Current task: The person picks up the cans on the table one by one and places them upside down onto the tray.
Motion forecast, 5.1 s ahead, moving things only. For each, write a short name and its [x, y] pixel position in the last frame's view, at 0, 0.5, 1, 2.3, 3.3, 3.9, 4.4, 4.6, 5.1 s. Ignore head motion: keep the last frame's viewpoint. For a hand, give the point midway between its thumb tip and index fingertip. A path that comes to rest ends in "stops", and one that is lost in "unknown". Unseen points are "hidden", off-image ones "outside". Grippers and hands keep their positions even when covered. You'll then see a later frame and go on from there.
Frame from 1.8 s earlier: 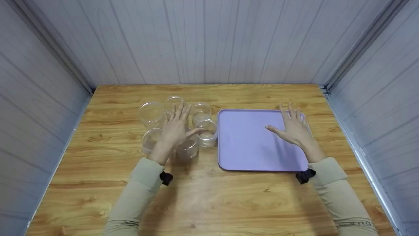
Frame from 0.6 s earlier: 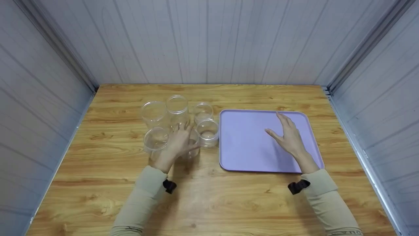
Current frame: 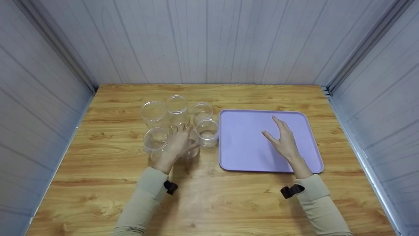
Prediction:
frosted round plastic jar: [189, 144] [189, 144] [189, 146] [210, 147] [224, 147] [228, 150] [229, 150] [229, 149] [232, 146]
left hand: [194, 132] [194, 133] [192, 135] [200, 138] [208, 139] [212, 140] stops
right hand: [266, 123] [264, 125] [259, 130] [245, 138] [237, 139] [237, 140] [236, 141] [236, 141] [239, 138]

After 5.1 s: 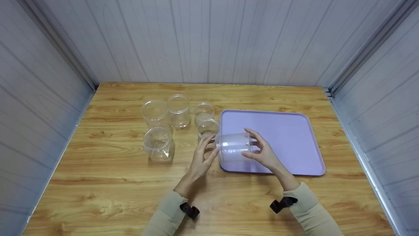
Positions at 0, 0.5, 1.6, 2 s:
frosted round plastic jar: [234, 147] [245, 142] [266, 130] [272, 127]
left hand: [215, 140] [212, 137] [215, 125] [215, 124]
right hand: [241, 139] [248, 134] [266, 121] [272, 118]

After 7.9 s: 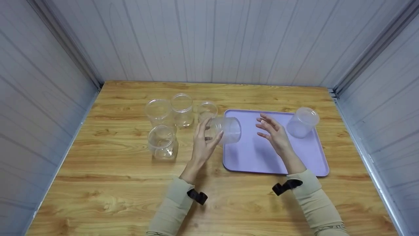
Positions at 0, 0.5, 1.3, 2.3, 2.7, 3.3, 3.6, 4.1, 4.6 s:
short clear round plastic jar: [224, 130] [228, 134] [236, 139] [238, 141] [239, 142] [244, 139] [248, 138] [256, 136] [260, 134]
left hand: [215, 123] [216, 127] [224, 130] [226, 132] [226, 132] [215, 134] [208, 134] [198, 132] [187, 129]
right hand: [259, 117] [249, 124] [245, 129] [243, 133] [245, 133] [249, 132] [251, 131] [255, 128] [258, 125]

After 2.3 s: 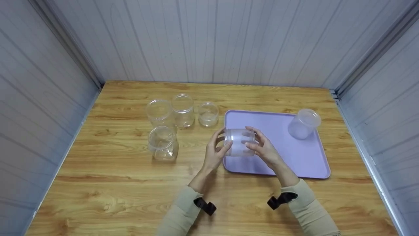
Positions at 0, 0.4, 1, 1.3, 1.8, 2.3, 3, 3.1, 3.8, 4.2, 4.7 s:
short clear round plastic jar: [239, 142] [240, 143] [245, 141] [249, 139] [257, 137] [261, 135] [265, 130] [266, 130] [268, 126] stops
left hand: [227, 133] [227, 134] [216, 135] [209, 135] [198, 133] [187, 130] [178, 129] [177, 129] [170, 128] [168, 129] [166, 130]
right hand: [244, 134] [245, 135] [249, 133] [252, 132] [256, 129] [259, 126] [263, 121] [263, 121] [264, 117] [263, 116] [262, 114]

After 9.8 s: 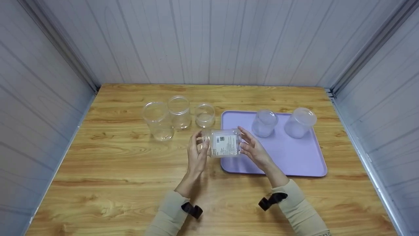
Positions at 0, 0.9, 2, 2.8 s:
clear square jar with label: [221, 143] [227, 143] [235, 135] [236, 130]
left hand: [203, 134] [208, 135] [204, 130] [194, 124]
right hand: [237, 134] [237, 134] [242, 125] [232, 123]

